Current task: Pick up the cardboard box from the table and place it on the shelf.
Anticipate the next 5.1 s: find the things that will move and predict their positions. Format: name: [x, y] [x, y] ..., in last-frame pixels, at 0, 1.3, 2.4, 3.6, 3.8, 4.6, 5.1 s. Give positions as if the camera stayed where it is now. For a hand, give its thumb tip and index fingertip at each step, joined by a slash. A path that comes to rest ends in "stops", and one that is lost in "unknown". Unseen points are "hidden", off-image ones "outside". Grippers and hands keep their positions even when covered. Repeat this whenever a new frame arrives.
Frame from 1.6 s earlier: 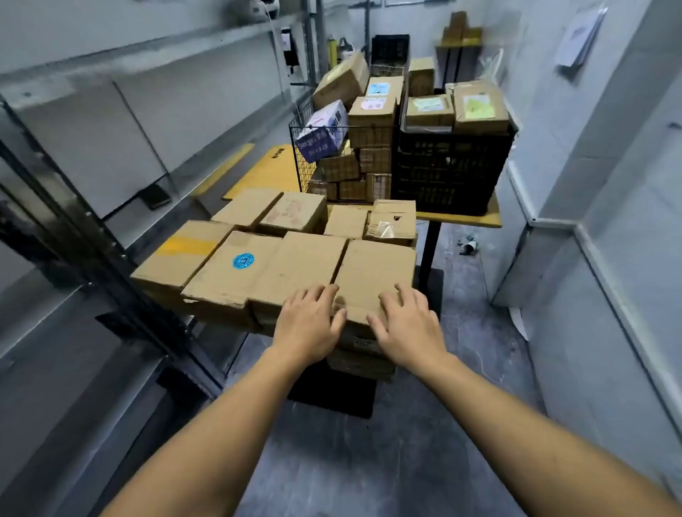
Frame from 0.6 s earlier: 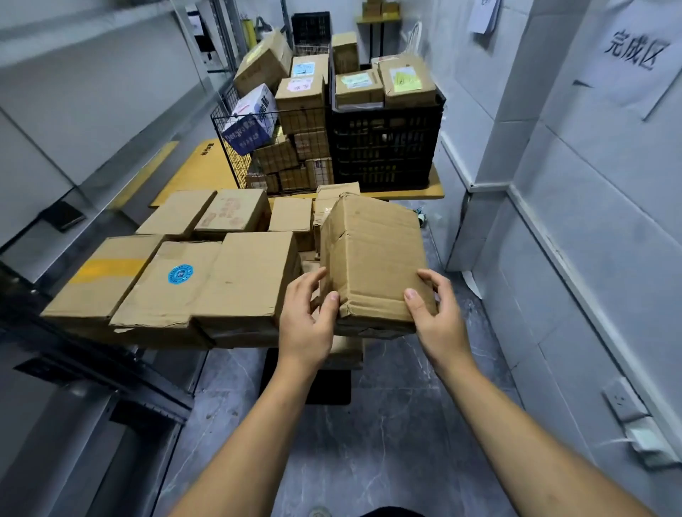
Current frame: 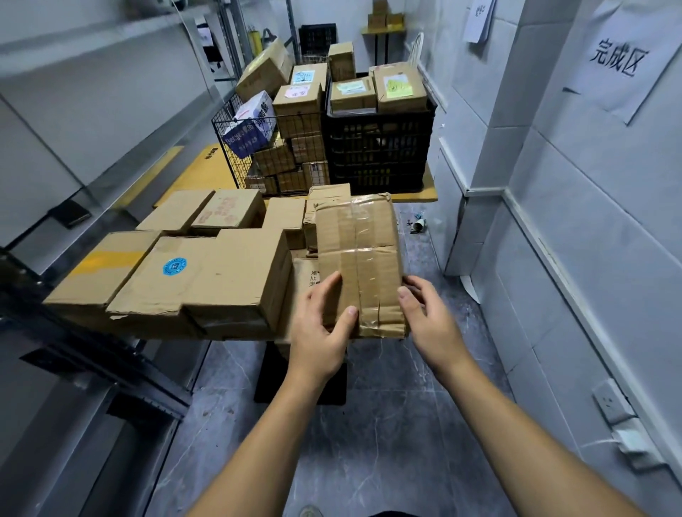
cardboard box with white shipping label: [360, 264] [313, 277] hidden hidden hidden hidden hidden
left hand: [353, 308]/[340, 272] [300, 329]/[267, 291] unknown
right hand: [395, 290]/[399, 278] [368, 301]/[369, 269] outside unknown

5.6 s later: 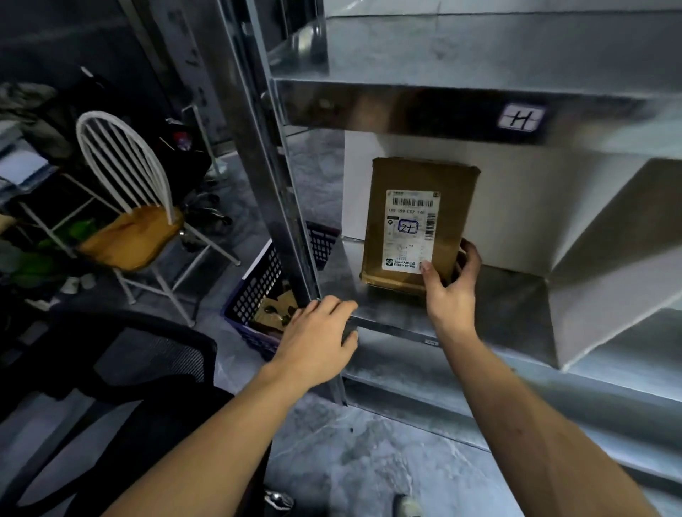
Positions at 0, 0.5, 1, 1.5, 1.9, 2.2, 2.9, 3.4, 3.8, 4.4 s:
cardboard box with white shipping label: [418, 226] [401, 228] [396, 224] [391, 234] [391, 234] [391, 234] hidden hidden hidden hidden
left hand: [357, 325]/[355, 296] [349, 326]/[350, 299] [354, 333]/[355, 305] [346, 332]/[351, 303] [406, 347]/[417, 317] [596, 445]/[615, 410] unknown
right hand: [423, 261]/[459, 238] [403, 270]/[439, 241] [400, 270]/[435, 241] [417, 284]/[438, 272] [463, 372]/[480, 358] [662, 513]/outside unknown

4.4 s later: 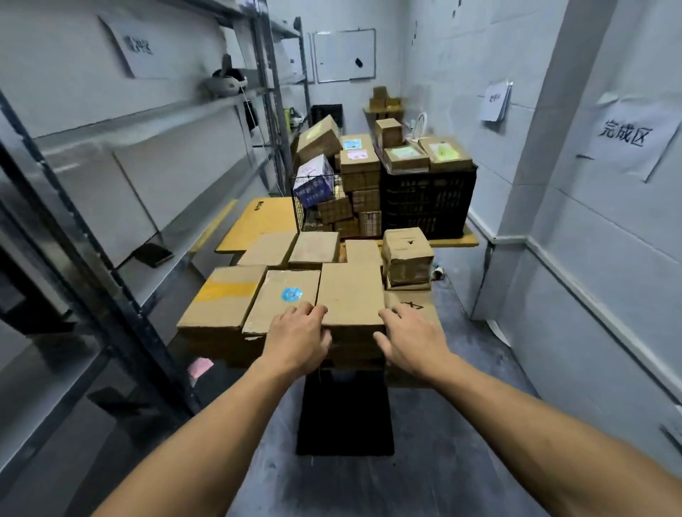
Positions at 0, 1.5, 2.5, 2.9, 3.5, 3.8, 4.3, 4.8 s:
cardboard box with label marked 7786: [351, 301] [371, 272] [373, 249] [346, 248] [228, 300] [125, 399] outside hidden
left hand: [332, 327]/[328, 304] [350, 278]/[335, 275] [343, 280]/[336, 264] [327, 282]/[308, 263] [234, 354]/[196, 325] [126, 504]/[56, 476] unknown
right hand: [375, 332]/[383, 317] [403, 288]/[401, 274] [403, 265]/[412, 247] [395, 269]/[393, 245] [277, 326]/[273, 281] [173, 447]/[184, 367] outside unknown

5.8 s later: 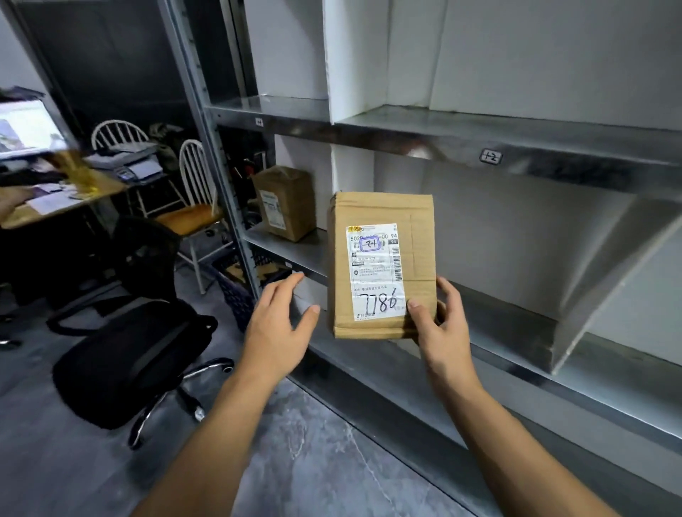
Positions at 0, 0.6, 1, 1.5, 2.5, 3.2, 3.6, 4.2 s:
cardboard box with label marked 7786: [383, 265] [389, 189] [419, 62] [408, 32] [413, 48] [412, 46] [412, 46] hidden
left hand: [313, 304]/[300, 271] [308, 236]/[315, 200] [322, 174]/[329, 138] [343, 134]/[348, 103] [330, 138]/[338, 113] [350, 222]/[366, 198] [442, 325]/[468, 303] unknown
right hand: [411, 298]/[428, 274] [406, 248]/[444, 223] [438, 133]/[484, 95] [425, 75]/[462, 39] [421, 86]/[461, 52] [396, 232]/[420, 221] [488, 391]/[525, 383] unknown

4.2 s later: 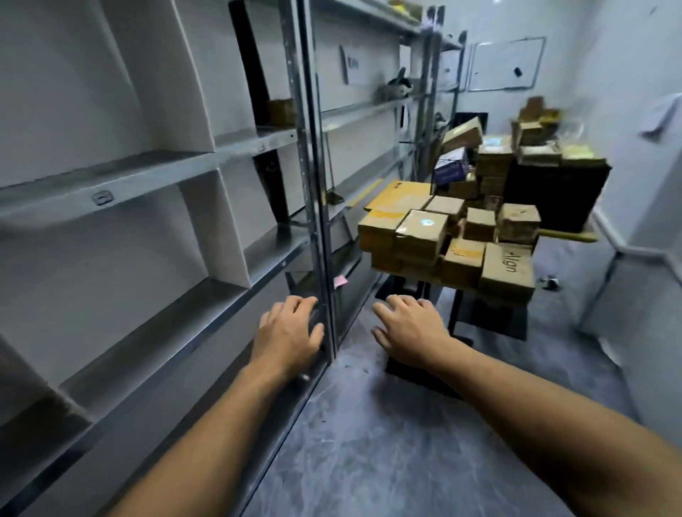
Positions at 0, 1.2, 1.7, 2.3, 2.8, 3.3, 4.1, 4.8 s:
cardboard box with round blue sticker: [421, 236] [421, 236] [421, 236] [431, 236] [439, 231] [420, 228] [434, 238] [415, 234]
left hand: [320, 321]/[314, 295] [404, 230]/[405, 222] [407, 229]/[406, 224] [406, 224]/[405, 217] [406, 220]/[409, 217] [402, 221]/[402, 211] [399, 229]/[400, 221] [391, 232]/[391, 217]
right hand: [370, 327]/[376, 310] [422, 238]/[429, 230] [424, 231]/[433, 227] [431, 234]/[442, 227] [442, 231]/[450, 221] [430, 232]/[437, 227] [440, 242]/[447, 235] [424, 226]/[431, 225]

